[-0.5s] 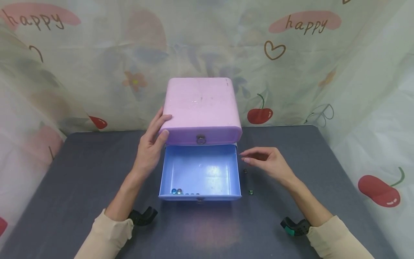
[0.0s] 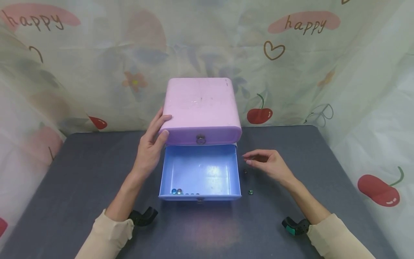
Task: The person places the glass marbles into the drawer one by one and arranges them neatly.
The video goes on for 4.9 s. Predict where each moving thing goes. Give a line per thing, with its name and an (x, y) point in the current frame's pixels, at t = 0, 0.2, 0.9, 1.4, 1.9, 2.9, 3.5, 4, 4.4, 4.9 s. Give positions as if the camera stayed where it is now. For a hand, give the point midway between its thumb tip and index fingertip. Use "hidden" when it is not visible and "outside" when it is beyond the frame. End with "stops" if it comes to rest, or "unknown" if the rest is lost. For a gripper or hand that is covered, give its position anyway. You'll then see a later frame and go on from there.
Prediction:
reddish-brown glass marble: (245, 172) (245, 172) (245, 172) (244, 171) (244, 170) (247, 159) (242, 156) (233, 156) (221, 157) (207, 160)
right hand: (244, 159) (244, 161) (244, 167) (242, 169) (242, 167) (243, 160) (239, 157) (231, 157) (220, 158) (207, 161)

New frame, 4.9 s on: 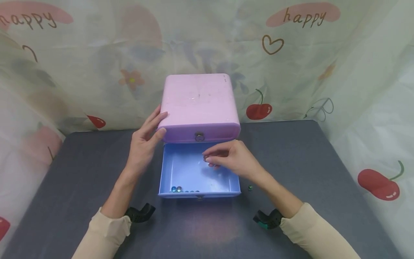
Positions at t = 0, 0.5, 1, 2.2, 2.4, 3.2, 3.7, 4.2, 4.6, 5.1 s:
reddish-brown glass marble: (206, 158) (196, 161) (193, 165) (184, 189) stops
right hand: (206, 159) (196, 162) (193, 164) (200, 157) (206, 157) (233, 162) (245, 167) (248, 178) (250, 183) (248, 186)

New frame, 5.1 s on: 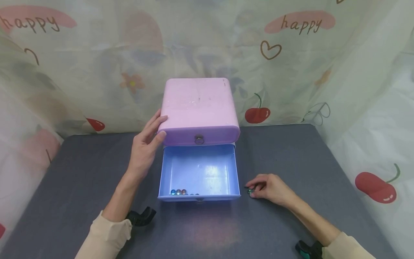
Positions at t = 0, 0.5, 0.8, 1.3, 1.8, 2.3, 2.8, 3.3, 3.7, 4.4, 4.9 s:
green glass marble: (250, 191) (248, 190) (248, 185) (248, 178) (249, 168) (243, 162) (232, 158) (222, 157) (215, 157) (200, 158) (194, 159)
right hand: (247, 189) (245, 187) (245, 184) (245, 178) (245, 167) (239, 161) (231, 159) (221, 157) (213, 156) (200, 159) (195, 161)

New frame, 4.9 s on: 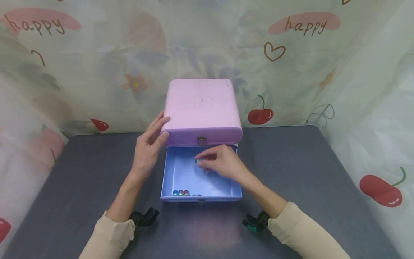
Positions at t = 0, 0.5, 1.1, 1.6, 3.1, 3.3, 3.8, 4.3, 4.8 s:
green glass marble: (197, 161) (194, 168) (185, 194) stops
right hand: (197, 162) (195, 167) (195, 167) (197, 167) (203, 208) (201, 215) (198, 221) (197, 215) (196, 209)

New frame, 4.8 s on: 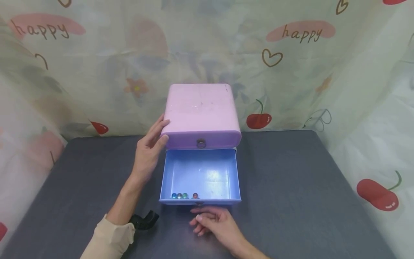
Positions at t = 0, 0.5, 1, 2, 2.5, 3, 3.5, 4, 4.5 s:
blue plastic drawer: (201, 177) (200, 177) (200, 177) (203, 165) (201, 161) (201, 158) stops
right hand: (195, 211) (192, 207) (194, 207) (195, 181) (194, 173) (194, 167) (195, 163) (194, 162) (196, 167)

